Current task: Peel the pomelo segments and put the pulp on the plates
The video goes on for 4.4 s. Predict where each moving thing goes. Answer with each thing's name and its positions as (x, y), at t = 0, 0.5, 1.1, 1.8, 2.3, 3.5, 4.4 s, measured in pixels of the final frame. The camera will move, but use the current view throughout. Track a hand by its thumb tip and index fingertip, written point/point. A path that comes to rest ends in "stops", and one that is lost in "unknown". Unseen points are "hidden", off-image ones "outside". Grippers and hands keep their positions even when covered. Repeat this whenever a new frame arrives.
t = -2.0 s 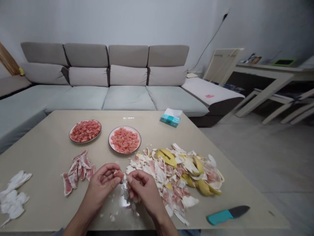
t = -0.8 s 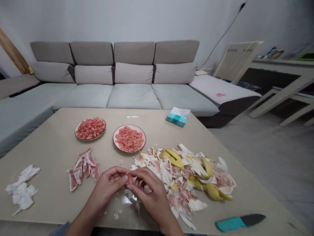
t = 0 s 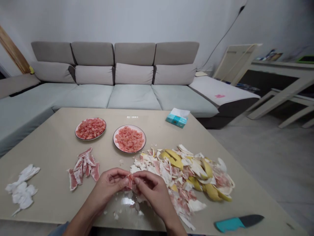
small pink pomelo pulp piece: (130, 181) (130, 183) (131, 187) (126, 175) (126, 173) (131, 175) (131, 178)
left hand: (130, 179)/(131, 176) (132, 182)/(132, 180) (131, 185)/(132, 183) (126, 175)/(128, 169) (125, 171)/(123, 169) (129, 175)/(130, 173) (128, 179)/(134, 178)
right hand: (134, 178)/(131, 177) (133, 179)/(131, 179) (137, 176)/(132, 182) (134, 161)/(132, 161) (133, 162)/(130, 161) (136, 174)/(132, 172) (135, 180)/(129, 177)

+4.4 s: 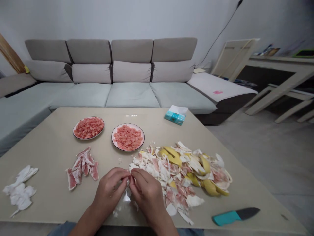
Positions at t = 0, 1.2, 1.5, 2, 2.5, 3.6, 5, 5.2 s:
left hand: (126, 178)/(132, 176) (123, 173)/(125, 172) (129, 178)/(131, 170) (128, 177)/(129, 175) (128, 174)/(127, 173) (129, 176)/(127, 173) (127, 172)/(125, 171) (126, 172)/(124, 170)
right hand: (133, 178)/(127, 176) (133, 172)/(130, 175) (131, 173)/(129, 175) (128, 177)/(129, 179) (130, 175)/(131, 178) (130, 174)/(130, 177) (134, 171)/(133, 179) (135, 170)/(133, 178)

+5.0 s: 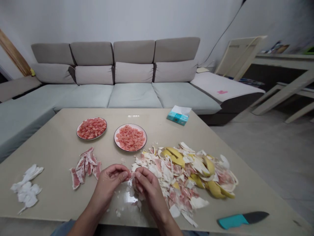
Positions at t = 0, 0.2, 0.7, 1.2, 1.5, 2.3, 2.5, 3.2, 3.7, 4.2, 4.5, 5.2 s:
small pink pomelo pulp piece: (130, 176) (129, 175) (132, 173) (131, 175) (130, 177) (126, 178) (125, 178) (119, 173) (116, 170) (121, 169) (125, 169) (126, 175)
left hand: (130, 172)/(128, 171) (129, 171)/(127, 170) (130, 175)/(132, 174) (129, 175)/(130, 177) (130, 173)/(128, 173) (124, 167)/(127, 166) (123, 168)/(125, 166) (129, 170)/(130, 169) (114, 159)/(120, 156) (118, 164)/(121, 153) (124, 166)/(127, 162) (126, 167)/(126, 168)
right hand: (137, 171)/(136, 179) (137, 170)/(136, 178) (134, 171)/(133, 175) (135, 171)/(134, 177) (135, 172)/(134, 176) (140, 168)/(137, 173) (148, 165)/(150, 168) (130, 175)/(124, 170) (134, 141)/(130, 135) (118, 172)/(116, 173) (124, 170)/(122, 171) (129, 167)/(129, 169)

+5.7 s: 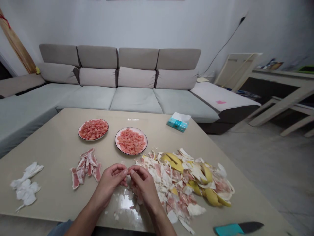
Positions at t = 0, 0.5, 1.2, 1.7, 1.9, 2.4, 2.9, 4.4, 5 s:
small pink pomelo pulp piece: (128, 175) (127, 175) (119, 172) (110, 166) (102, 165) (104, 162) hidden hidden hidden
pomelo segment with white pith: (92, 159) (92, 159) (92, 159) (92, 159) (92, 159) (92, 159) hidden (90, 157) (103, 168)
left hand: (129, 170)/(129, 171) (129, 170)/(127, 170) (122, 163)/(122, 161) (111, 157)/(110, 156) (101, 156)/(101, 154) (102, 159)/(104, 155) (135, 125)/(135, 124) (96, 157)/(98, 156) unknown
right hand: (130, 170)/(129, 171) (130, 169)/(127, 170) (129, 148)/(128, 143) (133, 150)/(131, 147) (131, 147)/(128, 140) (128, 176)/(123, 178) (131, 181)/(126, 184) (131, 186)/(124, 191) (128, 179)/(122, 179)

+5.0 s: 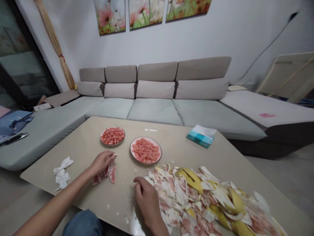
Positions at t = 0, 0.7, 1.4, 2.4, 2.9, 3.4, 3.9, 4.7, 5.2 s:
pomelo segment with white pith: (118, 168) (131, 183) (132, 186) (134, 183) (135, 184) (127, 180) (125, 181) (124, 179) (126, 178)
thin translucent pomelo membrane: hidden hidden hidden hidden hidden (134, 189) (146, 195) (149, 195) hidden
right hand: (140, 183)/(133, 182) (138, 179)/(136, 180) (137, 184)/(137, 190) (136, 182)/(138, 190) (137, 183)/(137, 197) (140, 183)/(136, 196) (159, 178)/(156, 190) (151, 177)/(156, 197) (137, 182)/(136, 194)

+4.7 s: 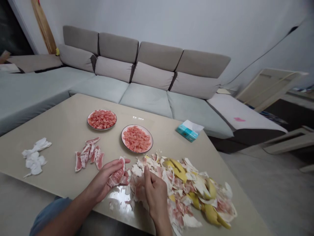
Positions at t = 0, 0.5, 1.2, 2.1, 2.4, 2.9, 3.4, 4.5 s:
pomelo segment with white pith: (117, 173) (118, 171) (120, 174) (126, 177) (127, 178) (128, 174) (123, 176) (123, 180)
left hand: (124, 164)/(129, 160) (125, 162)/(128, 159) (125, 163)/(130, 160) (133, 181)/(133, 175) (132, 183)/(132, 178) (131, 176)/(129, 165) (126, 163)/(130, 162) (126, 164)/(130, 168)
right hand: (144, 169)/(147, 188) (129, 174)/(127, 185) (130, 176)/(130, 190) (140, 170)/(145, 187) (145, 170)/(148, 179) (139, 172)/(136, 176) (127, 178)/(124, 179) (129, 176)/(128, 181)

